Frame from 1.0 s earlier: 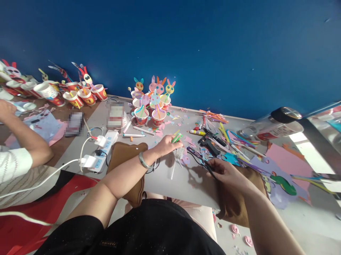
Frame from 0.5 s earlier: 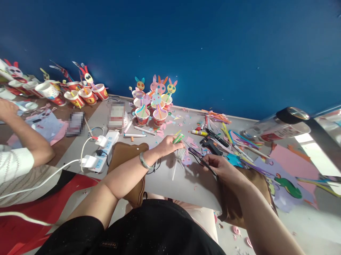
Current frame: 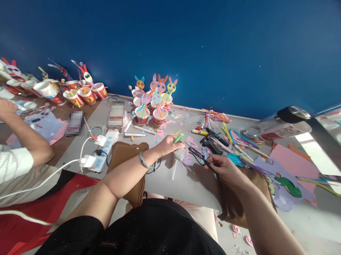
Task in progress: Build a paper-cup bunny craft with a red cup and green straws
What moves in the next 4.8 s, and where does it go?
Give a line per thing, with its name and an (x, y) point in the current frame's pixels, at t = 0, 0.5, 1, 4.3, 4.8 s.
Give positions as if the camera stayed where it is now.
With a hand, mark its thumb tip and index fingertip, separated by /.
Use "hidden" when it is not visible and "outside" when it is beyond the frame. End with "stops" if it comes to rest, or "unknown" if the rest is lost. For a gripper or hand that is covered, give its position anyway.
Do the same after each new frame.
black-handled scissors: (206, 162) (200, 169) (202, 166) stops
bunch of colorful straws: (235, 140) (235, 140) (236, 138) hidden (296, 181)
right hand: (203, 163)/(212, 167) (204, 170)/(203, 170) (225, 145)/(227, 147) unknown

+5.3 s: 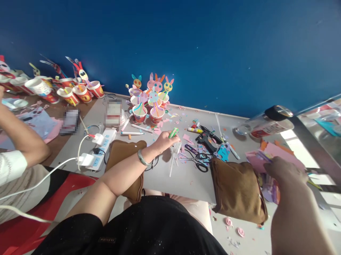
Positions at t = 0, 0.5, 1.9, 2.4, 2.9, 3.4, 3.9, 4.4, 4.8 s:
green straw pieces: (173, 133) (172, 132) (181, 143) (181, 146) (181, 149) (181, 151) (181, 152) (181, 152) (180, 146)
clear tape roll: (176, 147) (177, 146) (181, 158) (179, 165) (177, 166) (177, 170) (176, 169) (176, 169) (178, 165)
left hand: (180, 139)/(178, 142) (181, 135)/(178, 138) (190, 151)/(184, 152) (187, 156)/(183, 158) (184, 160)/(182, 161) (184, 163)/(183, 163) (184, 164)/(183, 165) (185, 164)/(183, 165) (187, 158)/(183, 159)
right hand: (263, 160)/(267, 158) (197, 147)/(197, 145) (174, 111)/(176, 108) (173, 126)/(168, 124) (165, 114)/(162, 110) (167, 132)/(163, 130) (168, 127)/(166, 125) unknown

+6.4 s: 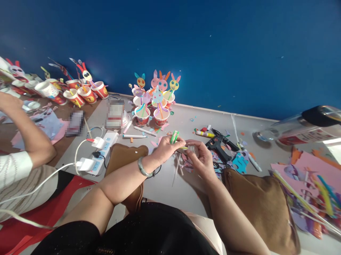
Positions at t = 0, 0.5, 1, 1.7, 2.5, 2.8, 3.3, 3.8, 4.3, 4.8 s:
green straw pieces: (174, 137) (176, 139) (180, 142) (187, 146) (186, 148) (188, 145) (188, 144) (185, 149) (187, 148) (186, 152)
clear tape roll: (191, 152) (193, 153) hidden hidden hidden hidden (193, 154) (191, 149) (189, 147) (187, 145)
right hand: (186, 149)/(188, 145) (192, 145)/(190, 148) (197, 145)/(196, 149) (192, 147)/(193, 152) (191, 146)/(193, 152) (190, 146)/(192, 153) (189, 151)/(189, 148) (190, 151)/(190, 144) (190, 148)/(188, 148) (188, 152)/(193, 147)

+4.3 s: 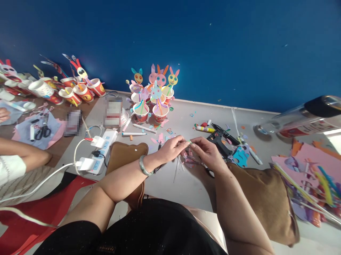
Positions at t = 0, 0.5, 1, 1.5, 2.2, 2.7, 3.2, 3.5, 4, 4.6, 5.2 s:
green straw pieces: (188, 144) (187, 148) (187, 155) (191, 149) (192, 155) (191, 154) (190, 154) (184, 141) (180, 143) (181, 139) (175, 147)
left hand: (192, 142)/(184, 147) (191, 141)/(185, 149) (197, 151)/(185, 157) (194, 146)/(186, 153) (197, 155)/(187, 159) (196, 158)/(188, 161) (193, 153)/(190, 155) (189, 140)/(184, 144) (183, 140)/(184, 139) (187, 136)/(183, 141) (183, 133)/(178, 138)
right hand: (190, 144)/(189, 144) (189, 148)/(194, 143) (188, 148)/(186, 148) (188, 150)/(187, 148) (194, 146)/(187, 145) (191, 146)/(190, 152) (193, 148)/(190, 149) (193, 151)/(194, 153) (195, 144)/(197, 151) (192, 146)/(193, 145) (213, 167)/(213, 166)

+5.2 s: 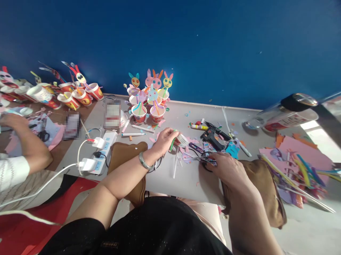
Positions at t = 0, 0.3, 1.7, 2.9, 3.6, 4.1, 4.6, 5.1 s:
green straw pieces: (173, 144) (173, 145) (173, 143) (172, 148) (174, 146) (175, 145) (176, 150) (175, 145)
clear tape roll: (182, 140) (180, 143) (180, 145) (182, 146) (181, 147) (182, 146) (186, 146) (188, 138)
black-handled scissors: (203, 160) (202, 160) (225, 150) (222, 171) (204, 157) (192, 146) (200, 144) (214, 146)
left hand: (179, 131)/(175, 136) (180, 133)/(175, 136) (180, 136)/(175, 139) (180, 136)/(177, 139) (181, 135)/(177, 139) (183, 136)/(180, 139) (188, 138)/(188, 142) (183, 131)/(181, 136)
right hand: (208, 161)/(208, 160) (210, 163)/(207, 161) (221, 154)/(224, 156) (223, 180)/(229, 167) unknown

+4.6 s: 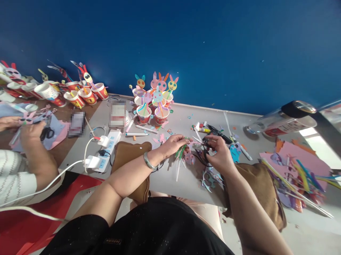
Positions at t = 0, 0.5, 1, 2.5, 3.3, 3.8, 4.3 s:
green straw pieces: (181, 151) (179, 146) (178, 143) (178, 144) (175, 142) stops
clear tape roll: (193, 147) (196, 139) (193, 134) (182, 143) stops
black-handled scissors: (204, 146) (218, 148) (198, 166) (194, 155) (215, 170) (211, 173) (211, 173)
left hand: (192, 139)/(192, 143) (188, 132)/(186, 137) (187, 129)/(182, 134) (187, 131)/(183, 136) (182, 128)/(178, 133) stops
right hand: (204, 152)/(204, 137) (205, 151)/(210, 143) (198, 166)/(189, 164) (190, 155)/(187, 154) (217, 175)/(218, 165) (188, 149)/(185, 149) (186, 147)/(186, 150)

